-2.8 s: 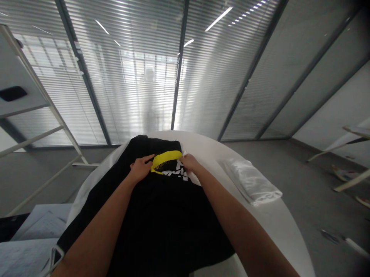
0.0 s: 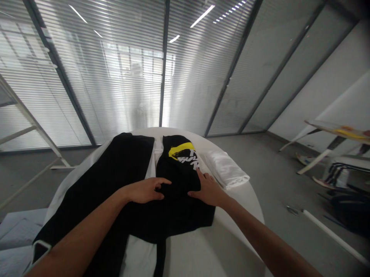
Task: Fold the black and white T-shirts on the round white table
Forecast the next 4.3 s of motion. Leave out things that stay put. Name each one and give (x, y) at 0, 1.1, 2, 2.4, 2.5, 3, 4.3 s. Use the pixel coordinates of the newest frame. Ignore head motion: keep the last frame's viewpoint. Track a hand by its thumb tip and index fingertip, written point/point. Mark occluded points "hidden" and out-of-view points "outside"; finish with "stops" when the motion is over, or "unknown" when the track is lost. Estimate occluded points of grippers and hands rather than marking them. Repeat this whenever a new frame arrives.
left hand: (164, 197)/(173, 183) (171, 160)/(168, 150) (168, 159)/(170, 149) (170, 164)/(170, 152) (170, 164)/(169, 151) (170, 163)/(176, 152) (171, 155)/(172, 150)

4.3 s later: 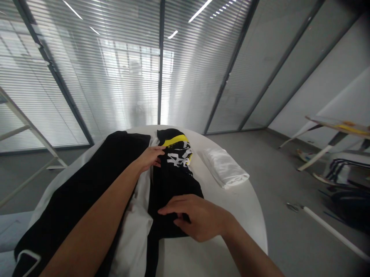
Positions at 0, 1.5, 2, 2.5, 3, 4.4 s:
black T-shirt with yellow and white print: (175, 178) (174, 181) (176, 181) (178, 182) (178, 187) (180, 197)
left hand: (165, 154)/(168, 148) (169, 163)/(167, 150) (168, 166)/(169, 152) unknown
right hand: (179, 221)/(159, 211) (183, 185)/(179, 180) (201, 211)/(188, 193) (189, 178)/(191, 168) (199, 184)/(194, 180) (195, 175)/(194, 168)

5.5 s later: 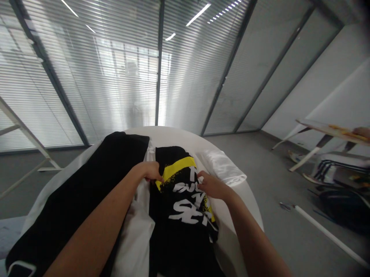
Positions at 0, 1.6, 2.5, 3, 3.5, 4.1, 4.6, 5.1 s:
black T-shirt with yellow and white print: (183, 212) (180, 212) (181, 211) (181, 210) (182, 208) (182, 202) (182, 204) (182, 206)
right hand: (199, 184)/(197, 178) (187, 154)/(188, 150) (186, 153)/(189, 155) (188, 154)/(187, 152) (191, 149)/(192, 146) (196, 150)/(198, 148) (190, 149)/(191, 149) (182, 159)/(187, 155)

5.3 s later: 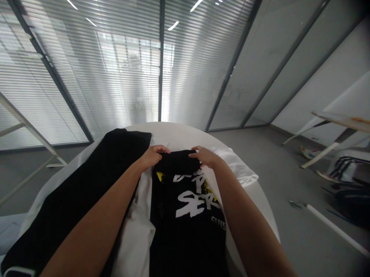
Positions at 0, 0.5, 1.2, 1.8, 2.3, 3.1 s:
black T-shirt with yellow and white print: (186, 208) (186, 207) (186, 208) (186, 208) (183, 199) (181, 193)
left hand: (161, 160)/(170, 153) (162, 160)/(171, 156) (167, 158)/(163, 152) (164, 159)/(162, 158) (165, 145)/(162, 142) (163, 149)/(162, 145)
right hand: (188, 156)/(191, 149) (192, 160)/(195, 154) (184, 155)/(185, 150) (187, 155)/(191, 157) (193, 140)/(193, 143) (203, 152)/(200, 149)

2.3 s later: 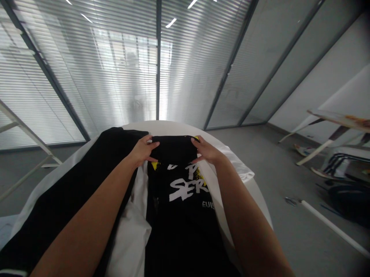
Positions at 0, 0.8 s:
right hand: (190, 138)/(191, 141) (200, 150)/(197, 147)

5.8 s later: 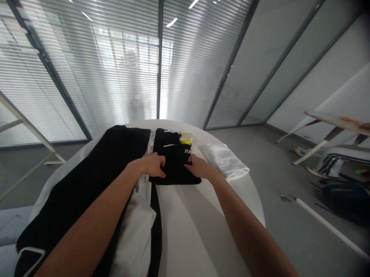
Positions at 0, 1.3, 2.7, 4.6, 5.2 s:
black T-shirt with yellow and white print: (175, 157) (174, 161) (176, 178) (178, 182) (176, 171)
left hand: (163, 176)/(163, 167) (154, 170)/(156, 163) (159, 167)/(154, 162) unknown

